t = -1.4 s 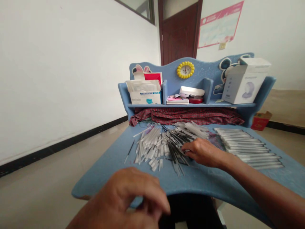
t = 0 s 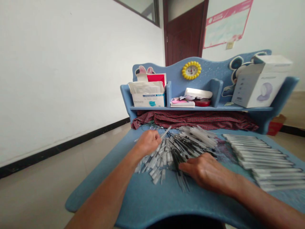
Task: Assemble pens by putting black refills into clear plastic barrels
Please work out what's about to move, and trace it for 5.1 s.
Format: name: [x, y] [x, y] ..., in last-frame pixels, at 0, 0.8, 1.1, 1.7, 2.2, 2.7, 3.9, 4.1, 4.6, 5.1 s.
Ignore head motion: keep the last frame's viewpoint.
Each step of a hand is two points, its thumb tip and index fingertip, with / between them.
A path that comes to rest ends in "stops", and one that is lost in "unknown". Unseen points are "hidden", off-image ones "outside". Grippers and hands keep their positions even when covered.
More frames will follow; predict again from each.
clear plastic pen barrel: [164, 134] [170, 132] [170, 134] [179, 138] [181, 142] [186, 147] [183, 145] [185, 146] [188, 150] [188, 151]
black pen refill: hidden [179, 167] [180, 166] [213, 124] [211, 127] [207, 131] hidden hidden hidden hidden
left hand: [159, 140]/[159, 144] [170, 143]/[169, 140] [171, 145]/[169, 144] [175, 150]/[172, 149] [176, 152]/[174, 152] [181, 157]/[177, 157] [181, 156]/[180, 156] [181, 158]/[180, 158] [184, 162]/[180, 161] [183, 163]/[180, 162]
right hand: [191, 169]/[188, 175] [186, 167]/[181, 165] [188, 163]/[181, 162] [218, 122]/[215, 124] [213, 126]/[211, 128] [209, 128]/[208, 134] [212, 168]/[210, 176] [202, 151]/[202, 151] [200, 143]/[199, 142] [200, 146]/[199, 145]

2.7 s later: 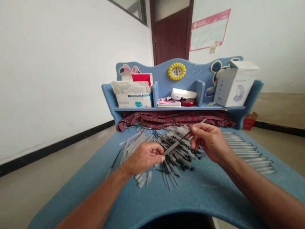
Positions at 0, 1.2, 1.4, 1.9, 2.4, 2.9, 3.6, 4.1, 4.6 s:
clear plastic pen barrel: [171, 148] [169, 146] [171, 147] [173, 151] [173, 153] [173, 154] stops
left hand: [166, 159]/[163, 159] [166, 158]/[165, 158] [167, 160]/[166, 160] [169, 163]/[166, 163] [168, 164]/[166, 164] [168, 166]/[165, 166] [168, 168]/[164, 169] stops
right hand: [191, 129]/[191, 134] [196, 166]/[195, 174] [186, 151]/[186, 151] [183, 144]/[182, 142] [183, 146]/[183, 145] [181, 147]/[181, 147] [180, 153]/[182, 155] [180, 153]/[183, 156] [181, 153]/[186, 157]

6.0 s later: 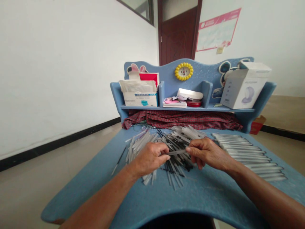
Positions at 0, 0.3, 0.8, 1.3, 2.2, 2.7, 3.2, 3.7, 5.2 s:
clear plastic pen barrel: [176, 153] [179, 149] [181, 152] [182, 156] [185, 151] [190, 150] [197, 160] [198, 166] [191, 143]
small black pen tip: hidden hidden hidden hidden [202, 137] [203, 134] [198, 144] [203, 152] [200, 127]
clear pen cap: hidden hidden hidden [154, 168] [166, 165] [179, 167] [196, 177] [194, 181] [181, 159]
left hand: [168, 158]/[168, 159] [171, 157]/[169, 158] [176, 163]/[172, 163] [149, 174]/[160, 179] [168, 169]/[166, 168] [183, 171]/[180, 170] [194, 185]/[191, 186] [190, 188]/[193, 189] [183, 164]/[176, 167]
right hand: [184, 150]/[193, 160] [186, 149]/[186, 153] [178, 154]/[181, 162] [184, 152]/[184, 154] [185, 150]/[186, 149] [189, 150]/[193, 153] [202, 168]/[201, 172] [193, 177]/[201, 182] [196, 153]/[192, 154]

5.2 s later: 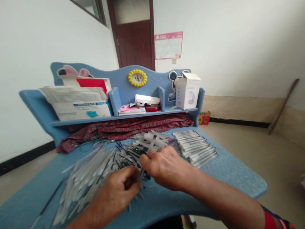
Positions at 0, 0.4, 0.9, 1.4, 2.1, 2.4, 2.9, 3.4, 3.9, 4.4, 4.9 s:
clear plastic pen barrel: [148, 155] [181, 151] [205, 164] hidden hidden hidden hidden hidden hidden hidden hidden
clear pen cap: [140, 176] [176, 156] [198, 169] hidden hidden hidden hidden hidden hidden hidden hidden
clear plastic pen barrel: hidden hidden hidden hidden hidden hidden hidden hidden [125, 156] [134, 164] [135, 166]
left hand: [140, 181]/[133, 189] [138, 179]/[136, 180] [123, 169]/[121, 173] [96, 203]/[96, 208] [82, 198]/[81, 203] [95, 185]/[92, 190] [94, 176]/[94, 182] [92, 178]/[92, 185] [109, 174]/[108, 178] [119, 182]/[117, 187] [124, 185]/[123, 193]
right hand: [150, 166]/[147, 168] [191, 145]/[189, 148] [204, 148]/[199, 150] [178, 163]/[175, 167] [130, 201]/[134, 205] [131, 189]/[137, 197] [137, 182]/[142, 190] [136, 182]/[141, 189] [134, 161]/[136, 166] [129, 164]/[131, 166] [123, 171]/[127, 174]

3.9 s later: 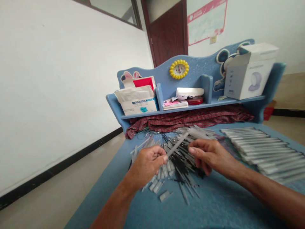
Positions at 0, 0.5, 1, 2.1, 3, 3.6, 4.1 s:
clear plastic pen barrel: [177, 144] [189, 155] [189, 157] [165, 139] [165, 142] [166, 142] [169, 146]
black pen refill: hidden hidden hidden [189, 148] [196, 137] [196, 137] [197, 142]
left hand: [167, 159]/[165, 161] [176, 167]/[175, 171] [181, 171]/[181, 179] [161, 150]/[163, 151] [155, 149]/[158, 147] [155, 149]/[158, 148] [157, 151]/[160, 151]
right hand: [187, 151]/[187, 155] [186, 154]/[185, 155] [182, 159]/[183, 162] [198, 149]/[199, 157] [209, 139]/[211, 145] [210, 138]/[214, 145] [212, 141]/[214, 148]

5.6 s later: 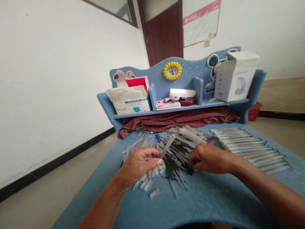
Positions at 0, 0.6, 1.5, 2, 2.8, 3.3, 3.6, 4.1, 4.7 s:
clear plastic pen barrel: [167, 146] [176, 162] [177, 166] [175, 163] stops
small black pen tip: hidden [190, 156] [189, 161] [188, 156] [188, 157] [186, 157] [186, 156] [185, 152] [186, 155]
left hand: [163, 163]/[161, 162] [168, 174]/[165, 177] [168, 177]/[166, 181] [168, 174]/[165, 178] [167, 176]/[164, 179] [166, 175]/[163, 179] [166, 175]/[163, 179] [166, 172]/[164, 174] [166, 172]/[164, 175]
right hand: [197, 169]/[198, 171] [197, 160]/[195, 162] [196, 165]/[195, 168] [188, 162]/[189, 161] [188, 163]/[188, 161] [186, 159]/[188, 161] [185, 157]/[190, 162] [183, 151]/[192, 160] [183, 154]/[190, 159]

